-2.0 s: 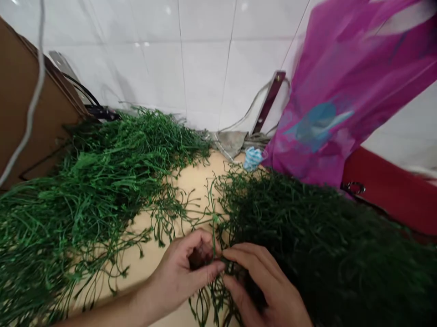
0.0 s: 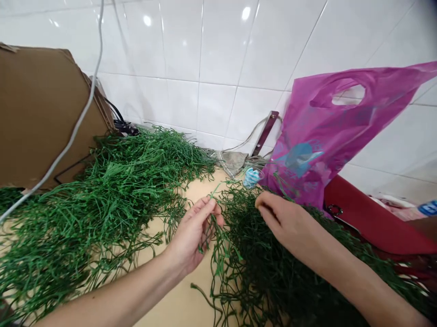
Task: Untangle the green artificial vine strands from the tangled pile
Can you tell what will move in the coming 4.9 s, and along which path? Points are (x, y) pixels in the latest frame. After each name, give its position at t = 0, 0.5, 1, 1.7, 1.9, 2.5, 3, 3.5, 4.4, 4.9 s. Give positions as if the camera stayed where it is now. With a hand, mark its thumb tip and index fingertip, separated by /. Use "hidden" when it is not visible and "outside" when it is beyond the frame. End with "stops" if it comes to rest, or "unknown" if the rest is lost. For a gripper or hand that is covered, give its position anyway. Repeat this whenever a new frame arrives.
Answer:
green artificial vine sprig: (216, 218) (223, 223) (223, 221) (214, 223) (209, 216) (224, 222) (222, 219) (227, 225) (226, 239) (226, 235)
left hand: (215, 197)/(216, 211) (227, 220)/(224, 217) (229, 219)/(216, 241) (206, 193)/(202, 215) (202, 189)/(208, 200) (224, 212)/(225, 211) (229, 219)/(222, 219) (223, 213)/(223, 219) (235, 241)/(226, 246) (229, 228)/(225, 243)
right hand: (263, 209)/(262, 218) (226, 215)/(221, 216) (232, 231)/(227, 246) (259, 234)/(266, 263) (272, 253)/(267, 248) (235, 226)/(228, 231) (242, 222)/(234, 218) (239, 232)/(232, 233) (236, 241)/(231, 245) (256, 239)/(252, 263)

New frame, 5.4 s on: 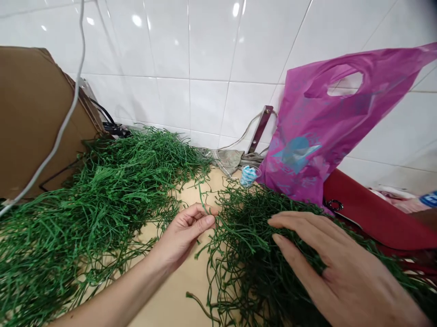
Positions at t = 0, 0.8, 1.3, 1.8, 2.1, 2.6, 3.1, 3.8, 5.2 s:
green artificial vine sprig: (213, 220) (222, 229) (221, 230) (220, 237) (225, 238) (220, 231) (226, 245) (220, 226) (220, 220)
left hand: (216, 217)/(213, 217) (224, 229)/(223, 231) (225, 232)/(219, 233) (223, 238)/(223, 241) (230, 244)/(227, 247) (224, 229)/(218, 231) (224, 247)/(225, 248) (218, 219)/(209, 217) (219, 219)/(209, 218)

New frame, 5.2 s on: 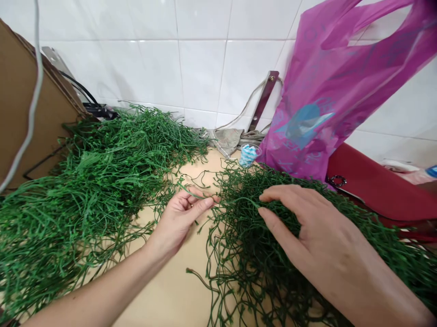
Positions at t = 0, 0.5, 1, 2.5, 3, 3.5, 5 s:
green artificial vine sprig: (217, 202) (215, 213) (210, 213) hidden hidden hidden hidden
left hand: (216, 200)/(206, 200) (219, 210)/(219, 215) (213, 199)/(209, 208) (190, 181)/(191, 174) (208, 221)/(216, 216) (198, 191)/(206, 187) (210, 219)/(216, 209)
right hand: (262, 210)/(257, 203) (236, 219)/(227, 228) (242, 241)/(242, 268) unknown

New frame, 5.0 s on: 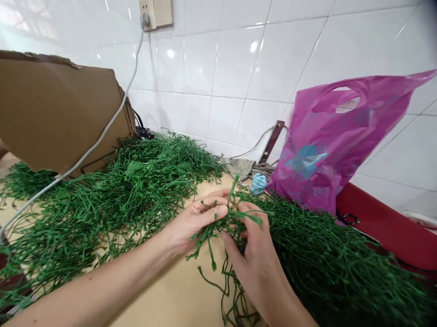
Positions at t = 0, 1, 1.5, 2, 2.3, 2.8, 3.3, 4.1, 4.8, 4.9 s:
tangled bunch of green vine strands: hidden hidden (221, 247) (254, 149) (273, 147) (255, 153) (253, 162) (250, 150) (258, 161) (259, 165)
left hand: (229, 209)/(231, 208) (197, 180)/(200, 180) (216, 259)/(215, 249) (253, 151)/(241, 154) (275, 142)/(263, 146) (264, 169)/(254, 176) (252, 174)/(250, 170) (257, 145)/(244, 144) (280, 186)/(261, 193) (270, 169)/(261, 187)
right hand: (230, 229)/(229, 205) (278, 189)/(277, 196) (272, 208)/(273, 216) (291, 154)/(285, 147) (270, 161)/(266, 152) (265, 161)/(255, 157) (273, 158)/(265, 155) (263, 163)/(255, 161) (274, 163)/(263, 167) (282, 164)/(265, 164)

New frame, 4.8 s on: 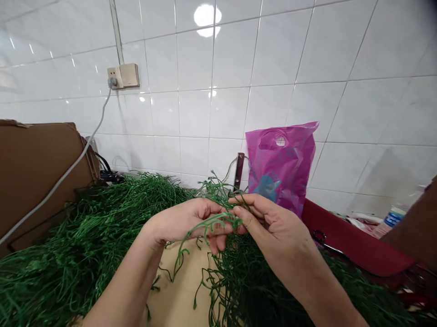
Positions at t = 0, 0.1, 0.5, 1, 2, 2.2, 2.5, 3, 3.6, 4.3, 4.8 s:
tangled bunch of green vine strands: (222, 207) (224, 211) (225, 205) (209, 233) (196, 252) (194, 264) (193, 283) (203, 297) (195, 287) (202, 295) (191, 286)
left hand: (242, 236)/(231, 242) (232, 217)/(230, 233) (245, 237)/(252, 227) (221, 247)/(215, 244) (197, 244)/(194, 253) (195, 253)/(192, 260) (199, 286)/(195, 296) (204, 300)/(202, 315) (198, 284)/(194, 289) (203, 302)/(201, 313) (192, 283)/(189, 286)
right hand: (236, 208)/(228, 212) (242, 208)/(230, 208) (247, 217)/(227, 212) (237, 225)/(250, 246) (215, 267)/(213, 285) (230, 281)/(226, 292) outside/(207, 306) outside/(220, 326) (246, 314)/(229, 304) outside outside

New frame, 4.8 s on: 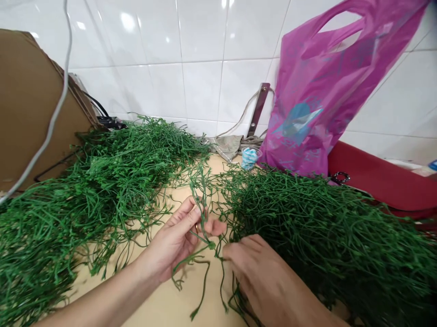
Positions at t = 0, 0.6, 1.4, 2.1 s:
tangled bunch of green vine strands: (203, 211) (232, 206) (226, 209) (224, 206)
left hand: (204, 209)/(201, 212) (221, 223)/(215, 230) (222, 220)/(210, 222) (224, 225)/(207, 223)
right hand: (232, 263)/(226, 276) (252, 232)/(242, 220) (238, 240)/(236, 245) (245, 243)/(250, 231)

